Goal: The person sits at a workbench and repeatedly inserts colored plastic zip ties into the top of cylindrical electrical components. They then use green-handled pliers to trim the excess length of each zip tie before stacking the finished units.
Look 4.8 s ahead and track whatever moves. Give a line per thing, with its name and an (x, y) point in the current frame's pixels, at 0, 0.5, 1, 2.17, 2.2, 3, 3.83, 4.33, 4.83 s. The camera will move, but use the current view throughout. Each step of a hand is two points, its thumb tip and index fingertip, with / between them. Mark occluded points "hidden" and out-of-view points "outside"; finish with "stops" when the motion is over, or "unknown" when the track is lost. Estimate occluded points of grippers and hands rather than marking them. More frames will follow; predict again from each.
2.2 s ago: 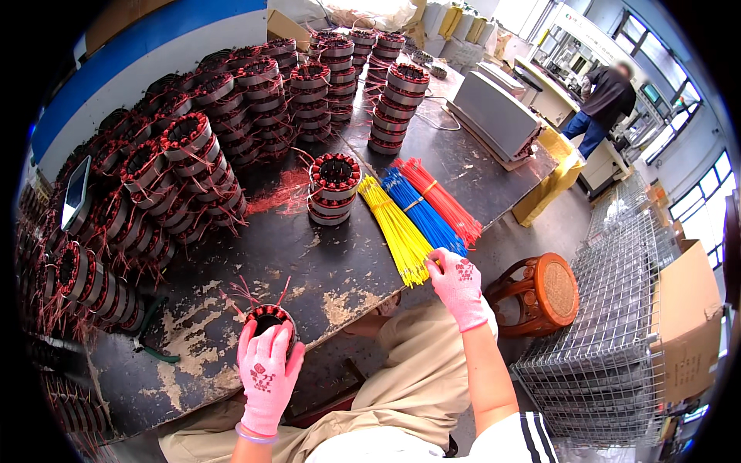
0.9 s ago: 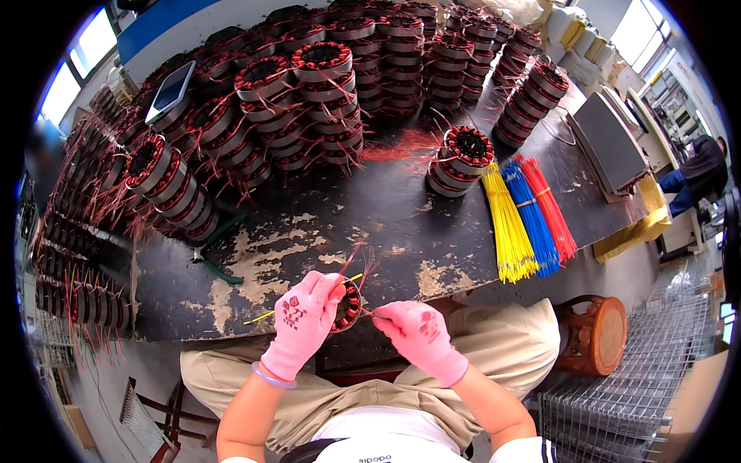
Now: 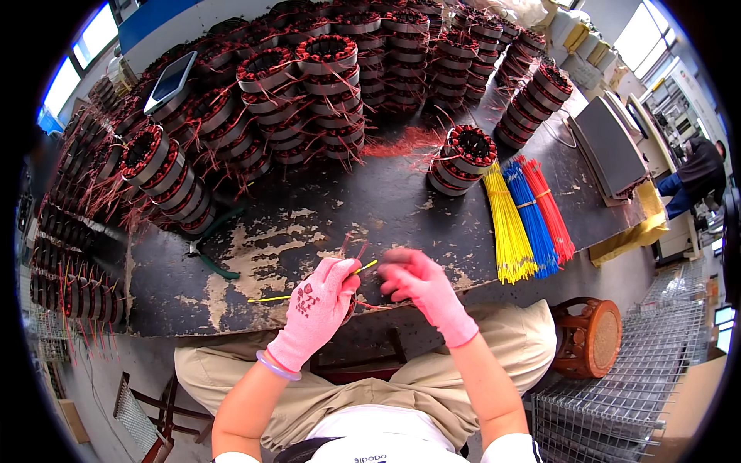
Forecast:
left hand: (350, 284)/(355, 264) (352, 282)/(352, 261) (359, 293)/(363, 280) (366, 294)/(370, 285) (366, 295)/(371, 286) (366, 296)/(372, 287) (368, 299)/(373, 289) (367, 309)/(370, 299) (356, 307)/(362, 297)
right hand: (386, 269)/(382, 261) (365, 278)/(364, 276) (386, 286)/(385, 275) (381, 292)/(380, 282) (380, 293)/(377, 291) (387, 293)/(389, 273) (392, 289)/(402, 272) (417, 313)/(415, 321) (373, 286)/(370, 305)

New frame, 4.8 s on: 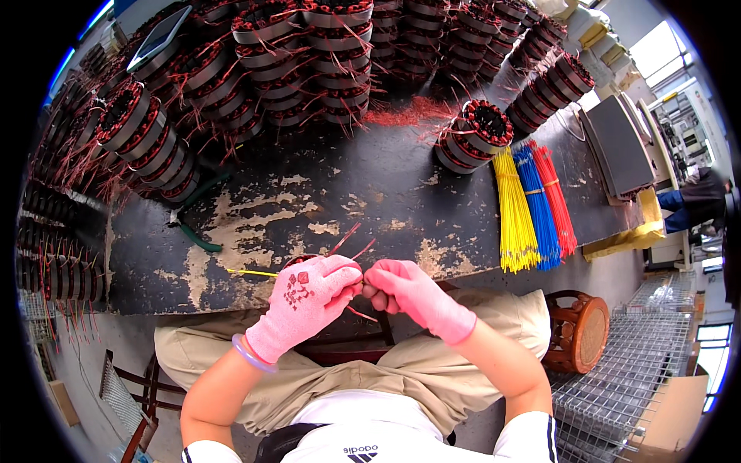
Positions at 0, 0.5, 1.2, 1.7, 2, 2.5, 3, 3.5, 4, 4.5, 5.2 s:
stator with red copper windings: (304, 262) (304, 262) (304, 262) (304, 262) (304, 262) (341, 307) (338, 305) (333, 304) (333, 300) (335, 308) (335, 308)
yellow tie wire: (300, 278) (299, 280) (298, 280) (296, 279) (279, 291) (295, 284) stops
blue tie wire: hidden hidden hidden hidden hidden hidden hidden hidden (527, 187) (377, 305) (293, 279)
left hand: (347, 290)/(355, 280) (348, 289)/(355, 280) (351, 291)/(355, 281) (343, 289)/(348, 277) (324, 273)/(335, 253) (326, 267)/(331, 247) (323, 266)/(328, 246) (325, 267)/(330, 245) (327, 266)/(332, 245) (342, 304)/(347, 294) (320, 269)/(335, 241)
right hand: (367, 268)/(362, 288) (366, 290)/(365, 292) (378, 287)/(383, 279) (376, 294)/(356, 277) (373, 293)/(349, 278) (543, 259)/(546, 280) (550, 250)/(553, 254) (542, 245)/(548, 248) (535, 187)/(544, 188) (417, 322)/(416, 302) (351, 261)/(348, 256)

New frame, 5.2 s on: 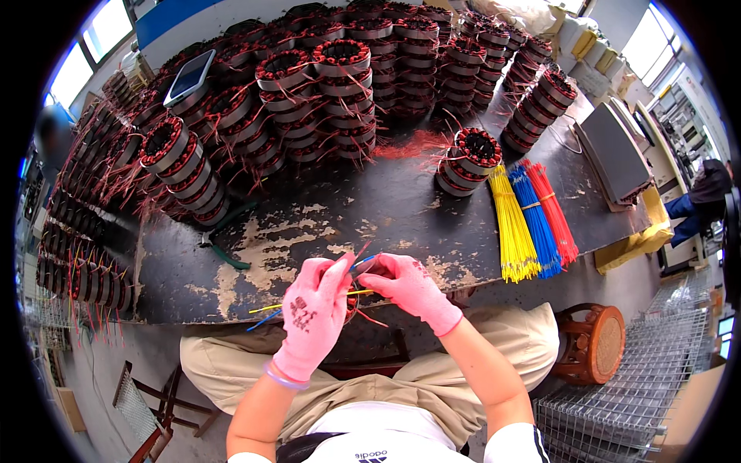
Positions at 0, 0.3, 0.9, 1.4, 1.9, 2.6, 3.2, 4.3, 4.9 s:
blue tie wire: (313, 292) (359, 271) (294, 297) (300, 297) (305, 296) (310, 294) stops
left hand: (337, 281)/(348, 256) (350, 285)/(355, 261) (361, 293)/(363, 281) (366, 296)/(366, 283) (369, 299)/(366, 288) (368, 300)/(370, 290) stops
right hand: (364, 276)/(362, 273) (375, 284)/(373, 277) (380, 290)/(378, 280) (381, 284)/(379, 276) (384, 301)/(377, 278) (378, 281)/(376, 295) (385, 298)/(382, 311) (387, 306)/(391, 291) (391, 306)/(383, 284)

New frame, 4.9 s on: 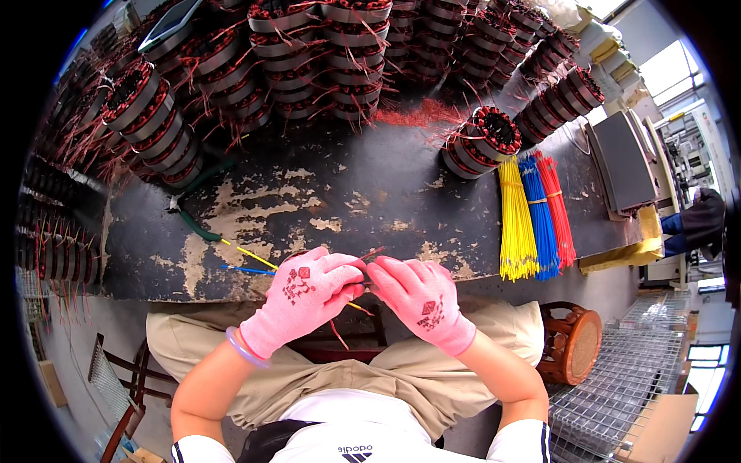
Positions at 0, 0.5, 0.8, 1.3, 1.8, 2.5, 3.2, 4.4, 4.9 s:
stator with red copper windings: hidden hidden hidden hidden (322, 292) (320, 287) (324, 286) (303, 261) (303, 261)
red tie wire: hidden hidden hidden hidden hidden hidden (555, 210) (282, 282) (281, 284)
left hand: (351, 289)/(356, 277) (356, 290)/(357, 278) (355, 289)/(357, 278) (357, 290)/(358, 277) (319, 273)/(334, 251) (314, 270)/(328, 250) (321, 270)/(335, 249) (332, 270)/(340, 255) (345, 274)/(349, 263)
right hand: (378, 291)/(374, 268) (381, 289)/(381, 277) (373, 270)/(367, 288) (379, 298)/(371, 287) (372, 284)/(350, 275) (570, 257)/(572, 267) (576, 254)/(576, 255) (367, 273)/(365, 263) (372, 266)/(367, 258)

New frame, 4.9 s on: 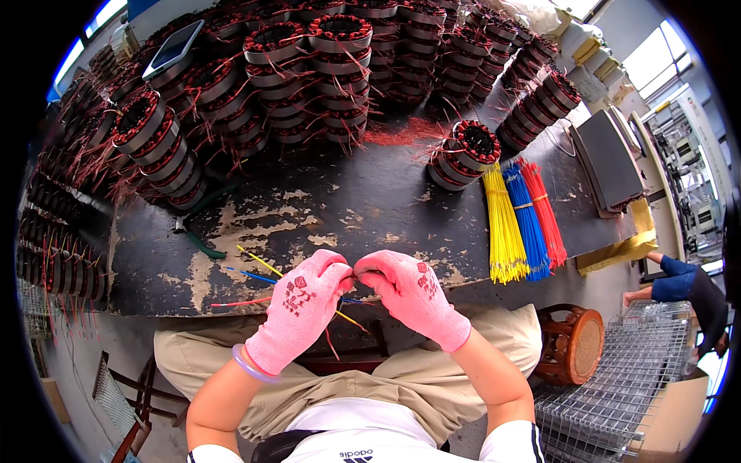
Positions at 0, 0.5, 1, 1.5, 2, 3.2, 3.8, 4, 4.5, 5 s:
red tie wire: (284, 296) (293, 294) (294, 292) (296, 291) (294, 291) (297, 292) (294, 291) (296, 293) (301, 293) (302, 292)
left hand: (343, 286)/(345, 275) (351, 292)/(354, 282) (354, 295)/(356, 284) (360, 296)/(359, 287) stops
right hand: (366, 277)/(362, 270) (373, 278)/(375, 257) (367, 289)/(360, 298) (368, 282)/(369, 290) (373, 289)/(365, 302) (375, 296)/(375, 304) (364, 288)/(362, 299) (374, 297)/(384, 272) (381, 295)/(384, 285) (396, 286)/(398, 276)

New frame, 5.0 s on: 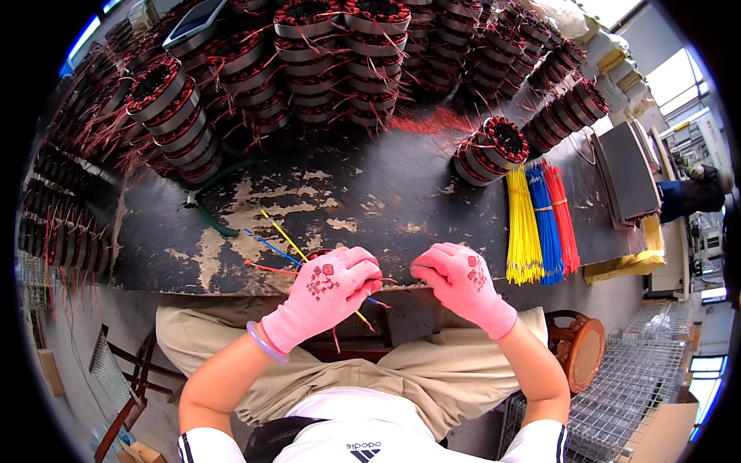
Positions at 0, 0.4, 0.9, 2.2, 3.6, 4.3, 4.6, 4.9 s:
stator with red copper windings: (320, 258) (331, 282) (352, 290) (303, 243) (309, 244) (305, 245) stops
yellow tie wire: (314, 267) (321, 275) (336, 264) (294, 233) (299, 239) (292, 241) (290, 245) (287, 245)
blue tie wire: (310, 270) (321, 274) (331, 270) (297, 233) (304, 238) (297, 239) stops
red tie wire: (316, 275) (325, 279) (342, 272) (299, 232) (299, 237) (293, 241) stops
green-handled pliers: (204, 201) (204, 201) (204, 201) (405, 282) (390, 260) (386, 265) (394, 262) (383, 270)
left hand: (369, 284)/(373, 278) (336, 316)/(348, 250) (348, 316)/(362, 251) (311, 277)/(306, 206) (318, 277)/(301, 206) (305, 280)/(304, 208) (314, 277)/(293, 209) (308, 278)/(293, 208)
right hand: (413, 276)/(415, 266) (381, 278)/(391, 269) (393, 241)/(392, 223) (406, 295)/(389, 289) (392, 264)/(379, 273) (389, 270)/(376, 279) (397, 263)/(381, 278) (390, 270)/(371, 287)

